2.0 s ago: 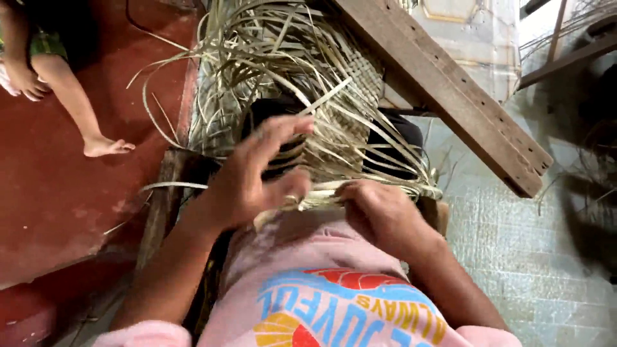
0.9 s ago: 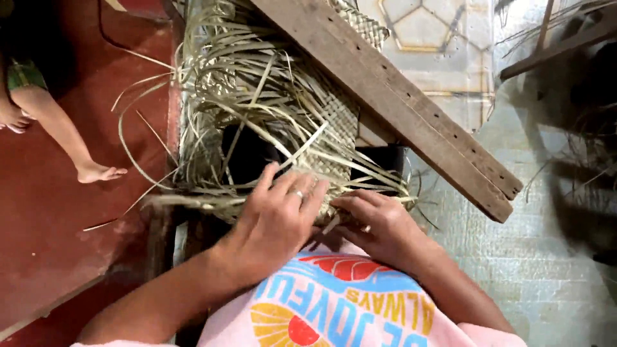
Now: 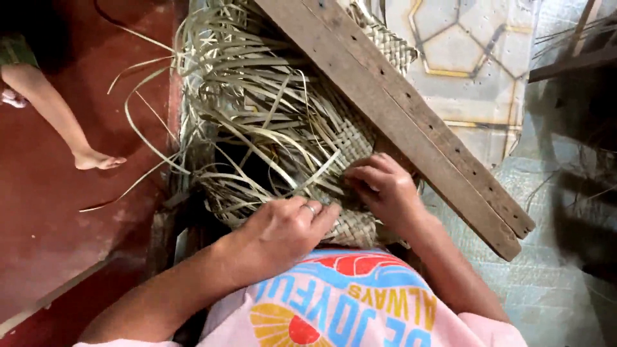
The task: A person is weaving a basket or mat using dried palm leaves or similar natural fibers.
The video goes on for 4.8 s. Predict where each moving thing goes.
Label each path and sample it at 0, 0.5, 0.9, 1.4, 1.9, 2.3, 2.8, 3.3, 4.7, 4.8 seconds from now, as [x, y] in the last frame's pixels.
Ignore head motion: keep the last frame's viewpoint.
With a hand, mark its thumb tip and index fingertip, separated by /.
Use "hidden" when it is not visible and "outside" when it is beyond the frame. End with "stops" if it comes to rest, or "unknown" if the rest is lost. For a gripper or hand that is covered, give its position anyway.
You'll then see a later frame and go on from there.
partly woven palm-leaf mat with loose strips: [323, 169] [329, 156] [324, 160] [311, 181] [316, 185] [315, 187] [308, 184] [311, 180] [327, 185] [331, 183]
long wooden plank with nail holes: [397, 118] [401, 115] [400, 131] stops
left hand: [316, 221]/[334, 208] [317, 225]/[340, 193] [315, 232]/[330, 193] [284, 171]/[298, 175] [307, 176]/[297, 183] [290, 192]/[283, 188] [286, 203]/[283, 200] [284, 208]/[275, 213] [314, 182]/[309, 175] [315, 182]/[309, 174]
right hand: [346, 180]/[346, 174] [378, 138]/[401, 93] [359, 169]/[361, 147] [326, 248]/[320, 238] [341, 227]/[333, 220] [335, 164]/[333, 160] [318, 164]/[326, 161] [321, 161]/[330, 160] [340, 241]/[324, 223] [342, 243]/[326, 222]

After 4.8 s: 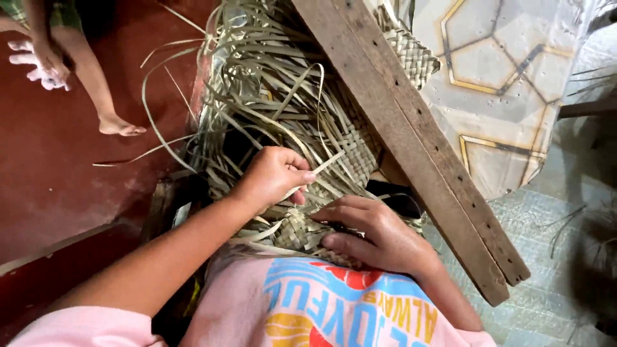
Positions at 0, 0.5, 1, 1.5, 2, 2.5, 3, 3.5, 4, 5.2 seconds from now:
partly woven palm-leaf mat with loose strips: [326, 179] [319, 185] [312, 182] [316, 179] [314, 181] [315, 181] [320, 176] [323, 178] [320, 178] [325, 184]
left hand: [312, 176]/[308, 169] [311, 174]/[315, 171] [305, 173]/[309, 175] [312, 173]/[310, 177] [315, 173]/[313, 175] [312, 171]/[310, 178] [312, 173]/[315, 180] [322, 171]/[320, 176] [297, 166]/[307, 162] [319, 173]/[316, 172]
right hand: [323, 240]/[311, 217] [319, 172]/[317, 157] [311, 161]/[313, 157] [313, 158]/[314, 153] [308, 165]/[311, 157] [310, 163]/[318, 155] [323, 191]/[334, 187] [337, 170]/[346, 156] [328, 189]/[335, 183] [330, 185]/[339, 178]

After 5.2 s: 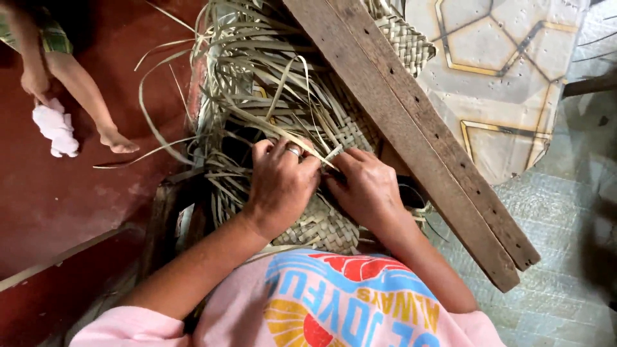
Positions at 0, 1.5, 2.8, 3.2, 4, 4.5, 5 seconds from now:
left hand: [315, 168]/[312, 168] [318, 168]/[316, 168] [324, 160]/[322, 161] [324, 160]/[320, 161] [324, 159]/[316, 164] [322, 160]/[316, 151] [329, 156]/[322, 158]
right hand: [327, 180]/[337, 172] [325, 154]/[325, 146] [345, 178]/[356, 169] [347, 177]/[349, 178] [331, 149]/[328, 142] [331, 139]/[337, 139] [344, 191]/[347, 176]

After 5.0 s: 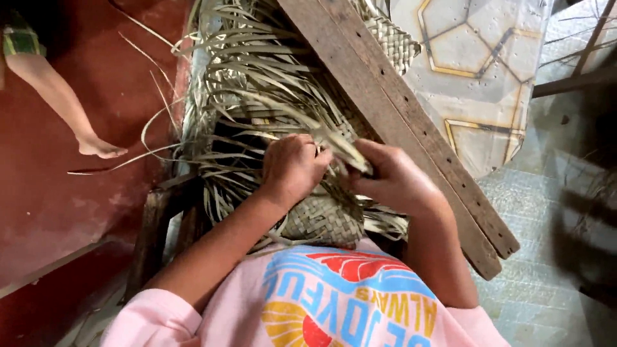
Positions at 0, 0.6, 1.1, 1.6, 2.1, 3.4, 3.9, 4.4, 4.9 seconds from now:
left hand: [328, 153]/[320, 156] [330, 147]/[325, 150] [328, 149]/[329, 152] [328, 150]/[324, 158] [329, 147]/[317, 161] [345, 144]/[328, 151] [344, 142]/[326, 151] [349, 142]/[337, 146] [303, 55]/[304, 57]
right hand: [347, 184]/[350, 170] [347, 165]/[360, 159] [343, 149]/[351, 159] [342, 108]/[347, 93] [314, 117]/[321, 108] [366, 182]/[347, 152] outside/[604, 115] [420, 205]/[406, 167] [357, 183]/[349, 175]

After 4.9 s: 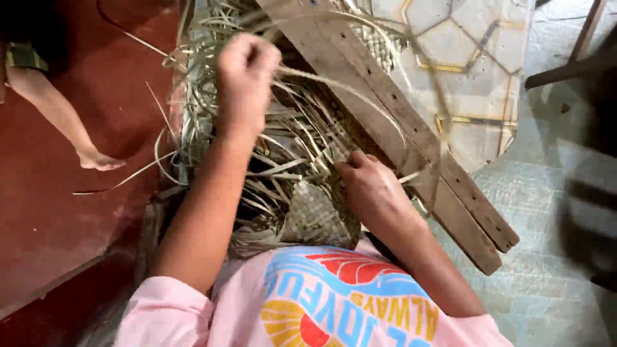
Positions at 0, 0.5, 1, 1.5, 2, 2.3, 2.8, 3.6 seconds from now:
partly woven palm-leaf mat with loose strips: [320, 172] [307, 170] [306, 178] [308, 179] [310, 178] [323, 176] stops
left hand: [285, 60]/[287, 63] [284, 155]/[290, 153] [285, 172]/[287, 167] [294, 183]/[285, 181] [293, 177]/[286, 170] [314, 165]/[306, 164] stops
right hand: [349, 184]/[341, 176] [319, 161]/[324, 148] [308, 163]/[315, 159] [305, 162]/[319, 158] [303, 166]/[314, 161] [316, 149]/[314, 138] [337, 120]/[334, 122] [318, 131]/[327, 135]

